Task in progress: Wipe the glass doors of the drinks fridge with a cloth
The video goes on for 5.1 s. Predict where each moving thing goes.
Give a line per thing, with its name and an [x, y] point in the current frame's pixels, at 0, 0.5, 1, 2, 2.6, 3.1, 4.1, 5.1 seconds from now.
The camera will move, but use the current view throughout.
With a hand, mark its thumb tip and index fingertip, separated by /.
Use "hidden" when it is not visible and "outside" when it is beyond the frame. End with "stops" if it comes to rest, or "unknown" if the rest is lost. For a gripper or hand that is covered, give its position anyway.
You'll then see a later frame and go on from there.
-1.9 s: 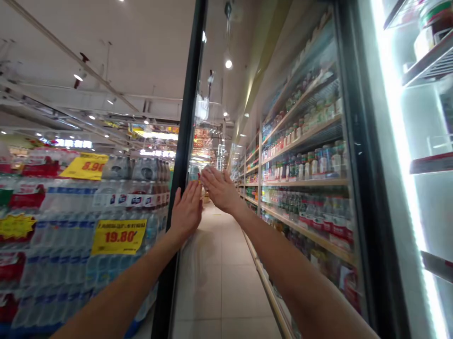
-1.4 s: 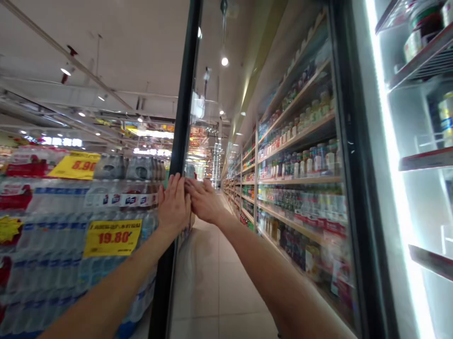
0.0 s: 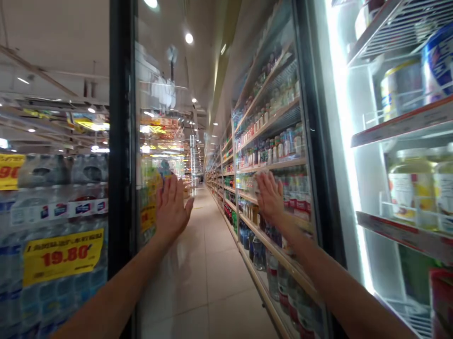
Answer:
white cloth: [263, 180] [290, 184] [302, 188] [248, 195] [242, 200] [193, 205] [188, 198] [259, 234]
left hand: [192, 198]/[181, 177] [192, 199]/[181, 178] [191, 199]/[181, 179] [259, 209]/[251, 189] [242, 215]/[250, 200] [185, 214]/[197, 200] [188, 219]/[197, 202] [253, 241]/[267, 231]
right hand: [260, 192]/[257, 175] [279, 193]/[283, 176] [290, 195]/[299, 180] [259, 218]/[269, 198] [264, 213]/[269, 197] [263, 213]/[266, 197] [265, 213]/[266, 197] [281, 217]/[286, 200]

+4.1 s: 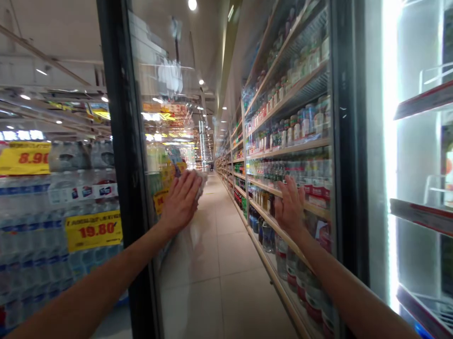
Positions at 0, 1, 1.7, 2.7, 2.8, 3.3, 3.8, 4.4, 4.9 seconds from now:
white cloth: [196, 182] [271, 219] [287, 186] [228, 251] [214, 229] [198, 230] [228, 223] [246, 226] [261, 212]
left hand: [197, 203]/[204, 185] [264, 226]/[280, 216] [284, 203]/[294, 188] [217, 259]/[233, 250] [202, 244]/[216, 233] [192, 253]/[207, 242] [226, 239]/[238, 226] [240, 241]/[255, 229] [253, 227]/[264, 214]
right hand: [278, 198]/[280, 181] [296, 203]/[302, 185] [303, 213]/[310, 195] [257, 215]/[256, 196] [251, 218]/[248, 201] [251, 219]/[247, 203] [250, 234]/[245, 217] [272, 234]/[271, 217] [273, 242]/[269, 224]

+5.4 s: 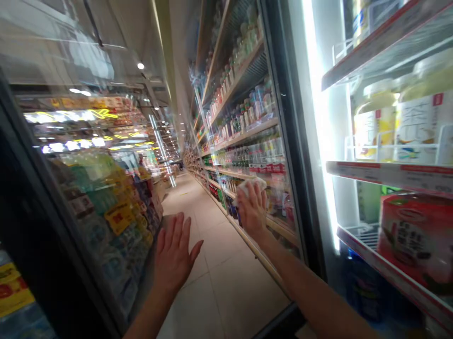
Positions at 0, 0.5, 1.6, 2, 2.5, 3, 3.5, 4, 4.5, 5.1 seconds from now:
white cloth: [251, 189] [237, 206] [235, 206] [250, 195] [236, 203] [243, 199] [234, 197] [235, 192] [238, 177] [203, 181]
right hand: [241, 203]/[236, 190] [233, 224]/[222, 216] [229, 222]/[221, 212] [242, 207]/[239, 193] [234, 217]/[225, 207] [241, 212]/[234, 202] [233, 212]/[222, 202] [231, 204]/[221, 193] [228, 194]/[220, 179] [196, 200]/[186, 187]

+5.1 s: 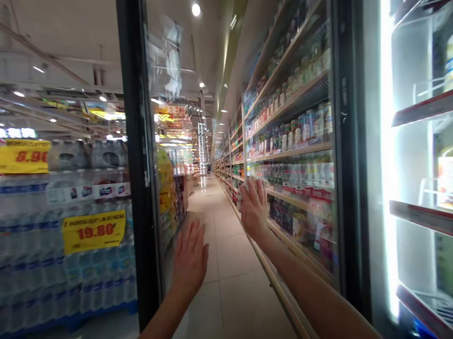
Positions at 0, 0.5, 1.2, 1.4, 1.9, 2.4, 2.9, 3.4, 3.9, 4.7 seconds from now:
white cloth: [253, 188] [193, 203] [193, 169] [203, 191] [258, 167] [280, 165] [291, 171] [278, 161] [259, 154] [203, 150]
left hand: [204, 245]/[205, 226] [170, 246]/[169, 226] [163, 220]/[154, 198] [174, 209]/[167, 187] [206, 200]/[196, 179] [213, 196]/[201, 175] [211, 180]/[198, 160] [210, 181]/[198, 160] [208, 181]/[199, 161] [189, 181]/[180, 162]
right hand: [244, 204]/[238, 191] [190, 224]/[179, 213] [188, 192]/[177, 179] [201, 205]/[187, 195] [248, 184]/[242, 171] [270, 177]/[267, 162] [285, 183]/[278, 169] [277, 173]/[268, 161] [255, 168]/[246, 156] [204, 164]/[193, 154]

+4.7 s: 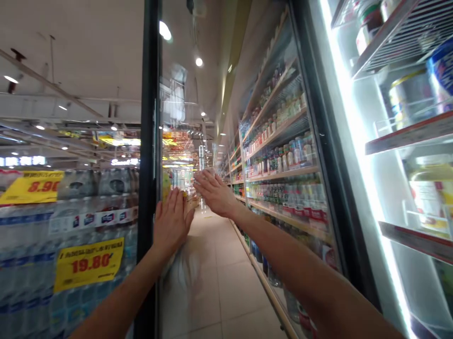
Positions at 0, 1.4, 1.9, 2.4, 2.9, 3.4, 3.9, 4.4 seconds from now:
white cloth: [204, 179] [259, 190] [291, 210] [321, 232] [309, 219] [284, 209] [273, 208] [254, 217]
left hand: [192, 209]/[183, 191] [224, 211]/[217, 191] [250, 235]/[247, 214] [253, 244]/[250, 224] [254, 245]/[250, 225] [253, 247]/[251, 227] [239, 253]/[234, 232] [224, 263]/[223, 241]
right hand: [205, 192]/[195, 183] [255, 202]/[246, 191] [282, 217]/[275, 204] [312, 235]/[311, 219] [298, 230]/[297, 214] [277, 226]/[272, 211] [264, 224]/[259, 208] [250, 238]/[241, 223]

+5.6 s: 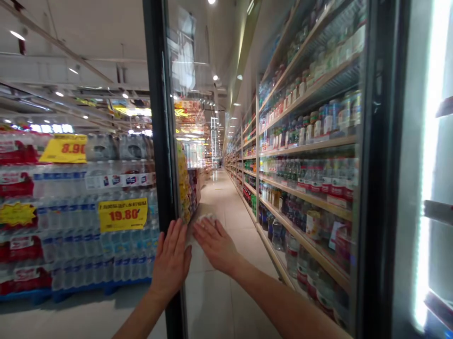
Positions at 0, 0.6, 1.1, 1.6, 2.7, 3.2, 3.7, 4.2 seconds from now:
white cloth: [205, 223] [187, 233] [195, 176] [240, 180] [206, 155] [203, 145] [219, 140] [258, 159]
left hand: [187, 246]/[186, 228] [177, 248]/[174, 229] [188, 227]/[182, 207] [262, 201]/[258, 176] [226, 169]/[219, 151] [224, 161]/[216, 143] [231, 158]/[229, 141] [247, 167]/[258, 153]
right hand: [202, 250]/[192, 239] [184, 250]/[176, 241] [191, 192]/[183, 180] [246, 194]/[243, 175] [307, 183]/[314, 166] stops

